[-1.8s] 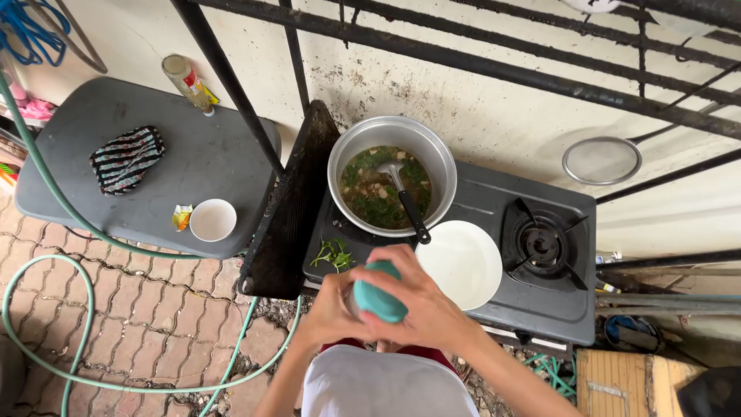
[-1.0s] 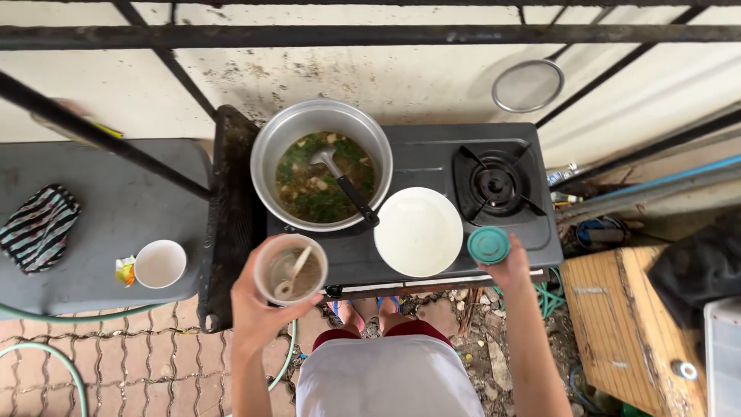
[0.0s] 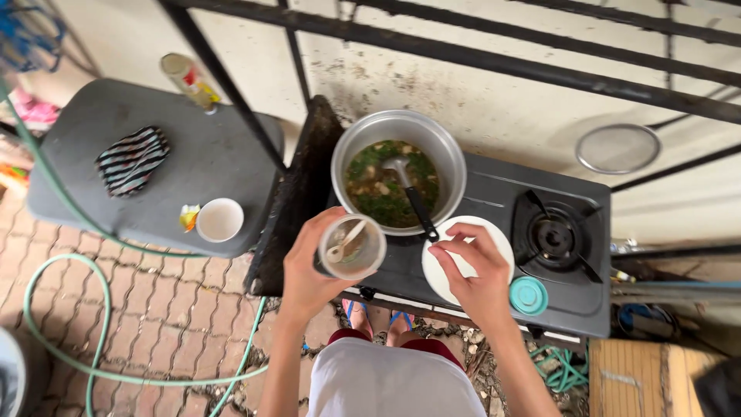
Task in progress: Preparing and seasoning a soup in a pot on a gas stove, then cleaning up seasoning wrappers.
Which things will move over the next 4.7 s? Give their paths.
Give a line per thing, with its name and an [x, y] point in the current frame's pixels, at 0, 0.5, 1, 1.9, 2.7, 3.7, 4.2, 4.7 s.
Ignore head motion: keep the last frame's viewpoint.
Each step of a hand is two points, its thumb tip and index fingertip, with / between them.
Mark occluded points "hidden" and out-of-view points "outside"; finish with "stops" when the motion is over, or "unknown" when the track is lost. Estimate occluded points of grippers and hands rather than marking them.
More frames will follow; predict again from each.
teal jar lid: [528, 295] [528, 295] [528, 295] [528, 295] [528, 295] [528, 295] [541, 275] [462, 226]
small clear plastic seasoning jar: [352, 248] [371, 248] [371, 247] [364, 241] [326, 240] [411, 224] [443, 233] [429, 239]
small white plastic spoon: [345, 242] [369, 247] [381, 233] [374, 243] [387, 161] [422, 216] [453, 224] hidden
left hand: [371, 266]/[342, 215] [380, 274]/[369, 217] [377, 276]/[369, 217] [371, 268]/[360, 212] [348, 260]/[313, 212] [433, 255]/[408, 197] [462, 264]/[440, 201] [456, 266]/[431, 204]
right hand: [433, 253]/[436, 241] [384, 245]/[386, 238] [405, 247]/[401, 240] [396, 241]/[392, 245] [405, 178]/[401, 165] [540, 270]/[557, 257] [520, 284]/[553, 262] [452, 260]/[483, 239]

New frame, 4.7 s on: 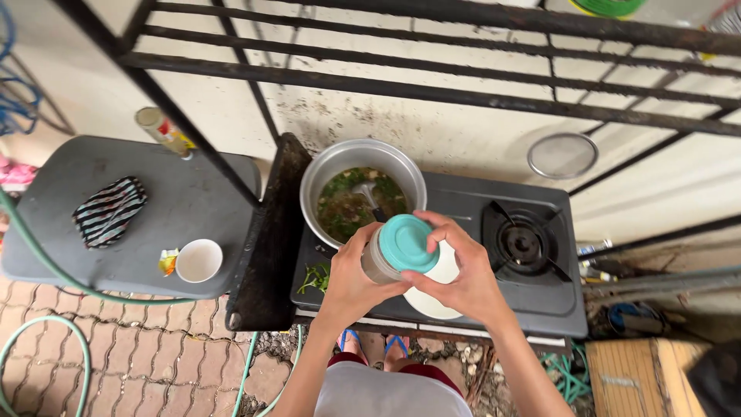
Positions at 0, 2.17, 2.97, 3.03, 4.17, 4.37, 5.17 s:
teal jar lid: [409, 243] outside outside stops
small clear plastic seasoning jar: [386, 258] outside outside stops
yellow Magic Sarap sachet: hidden hidden hidden hidden hidden [315, 34] [380, 191]
left hand: [412, 282]/[385, 225] outside outside outside unknown
right hand: [405, 276]/[430, 253] [398, 237]/[392, 196] [400, 235]/[395, 200] [400, 236]/[396, 201] [394, 235]/[386, 207] [390, 228]/[373, 201] [395, 195]/[388, 192]

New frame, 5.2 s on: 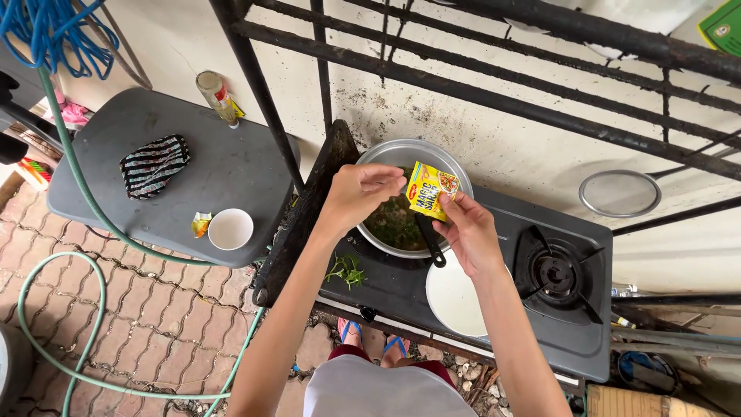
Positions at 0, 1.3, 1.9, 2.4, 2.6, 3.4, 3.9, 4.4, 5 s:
yellow Magic Sarap sachet: [432, 190] outside outside outside outside [544, 130] [429, 190] [426, 196] [408, 190]
left hand: [400, 183]/[400, 172] outside unknown
right hand: [447, 197]/[440, 193] outside unknown

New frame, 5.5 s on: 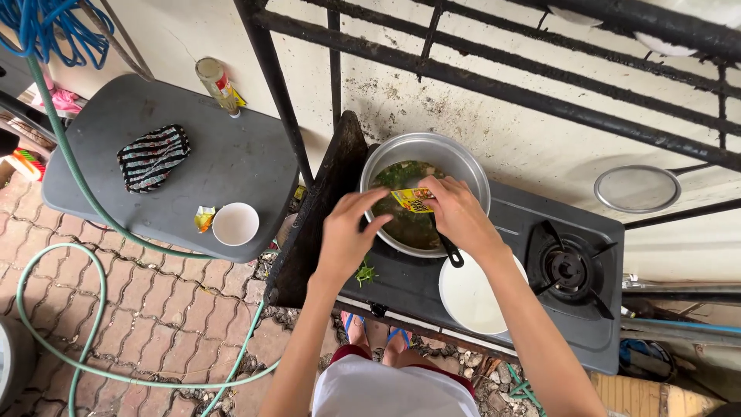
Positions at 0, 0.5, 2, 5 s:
yellow Magic Sarap sachet: [413, 199] [421, 194] [432, 179] hidden
metal serving spoon with black handle: [443, 237] [443, 237] [443, 237] [481, 214]
left hand: [385, 212]/[380, 188] [408, 192]/[410, 178] [401, 184]/[426, 165] unknown
right hand: [425, 202]/[422, 189] [429, 199]/[429, 186] [445, 186]/[438, 179] [494, 231]/[493, 213]

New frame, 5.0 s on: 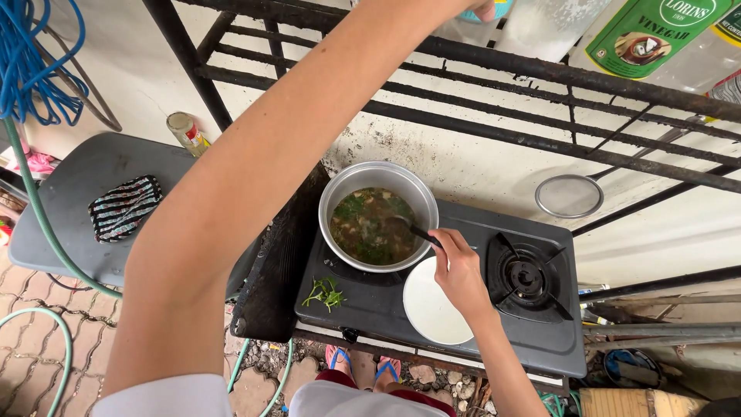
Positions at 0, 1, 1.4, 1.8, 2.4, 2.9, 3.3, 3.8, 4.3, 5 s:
metal serving spoon with black handle: [417, 232] [383, 245] [395, 233] [387, 219] [376, 239] [395, 236] [391, 210] [417, 240] [392, 232] [371, 217]
right hand: [435, 247]/[431, 231] [415, 256]/[402, 241] [406, 244]/[407, 229] [389, 226]/[391, 213] [395, 257]/[385, 237] [418, 261]/[405, 236] [410, 231]/[399, 212] [432, 257]/[429, 240] [410, 253]/[404, 234] [384, 230]/[379, 213]

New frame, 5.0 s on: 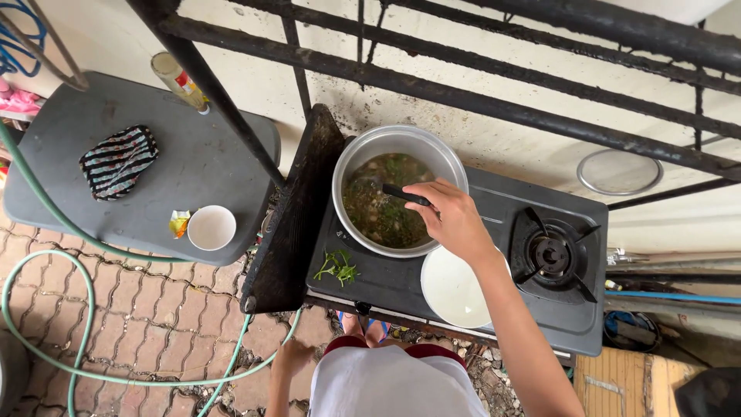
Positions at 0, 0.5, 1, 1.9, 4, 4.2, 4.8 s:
metal serving spoon with black handle: [396, 191] [426, 213] [442, 175] [467, 206] hidden [498, 275] [469, 224]
striped woven pot holder: [118, 162] [118, 162] [118, 162] [118, 162] [135, 176] [144, 203] [290, 251]
left hand: [314, 345]/[309, 358] [277, 148]/[203, 127] [248, 82]/[275, 118] [234, 153]/[205, 139] [137, 187]/[131, 191] [94, 196]/[124, 184] [252, 233]/[282, 223]
right hand: [413, 208]/[408, 190] [444, 233]/[440, 212] [464, 199]/[459, 179] [509, 230]/[509, 218] unknown

